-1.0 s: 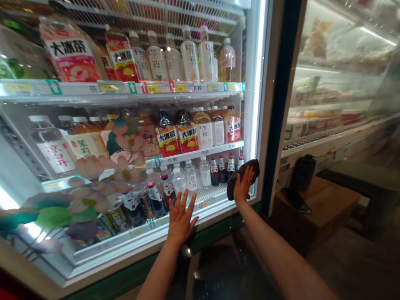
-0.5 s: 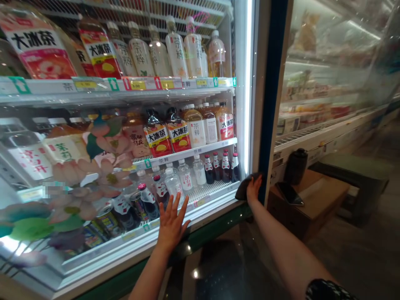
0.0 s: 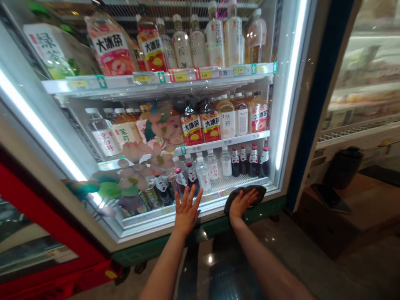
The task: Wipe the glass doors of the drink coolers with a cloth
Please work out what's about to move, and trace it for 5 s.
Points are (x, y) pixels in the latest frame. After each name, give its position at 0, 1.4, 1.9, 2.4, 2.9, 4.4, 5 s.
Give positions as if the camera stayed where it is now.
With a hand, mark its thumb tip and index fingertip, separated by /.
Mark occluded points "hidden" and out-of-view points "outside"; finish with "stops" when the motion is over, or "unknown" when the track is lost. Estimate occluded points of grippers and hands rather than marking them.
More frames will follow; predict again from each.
dark cleaning cloth: (244, 198) (127, 235) (152, 236) (198, 229) (208, 222) (260, 197) (254, 165)
left hand: (199, 209)/(201, 191) (89, 295)/(66, 271) (95, 291)/(77, 266) (121, 277)/(115, 248) (152, 248)/(149, 225) (207, 212)/(213, 197) (205, 206)/(212, 193)
right hand: (240, 194)/(256, 190) (113, 253)/(79, 262) (140, 251)/(117, 257) (185, 243)/(170, 251) (201, 230)/(186, 237) (254, 185)/(261, 182) (248, 169)/(257, 158)

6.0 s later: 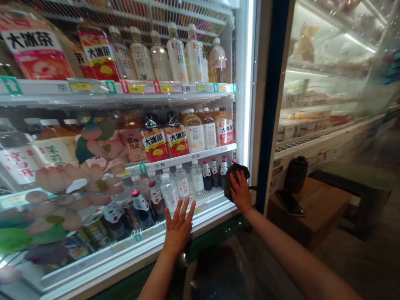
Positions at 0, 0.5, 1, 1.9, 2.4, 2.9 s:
dark cleaning cloth: (236, 181) (292, 192) (315, 196) stops
left hand: (189, 221)/(196, 205) (218, 221)/(227, 208) (205, 205)/(205, 185) (133, 217)/(80, 181) (196, 206)/(195, 186) (211, 220)/(217, 205)
right hand: (233, 187)/(230, 173) (293, 193)/(291, 178) (246, 182)/(245, 166) (186, 196)/(195, 160) (280, 198)/(287, 190) (284, 210)/(288, 205)

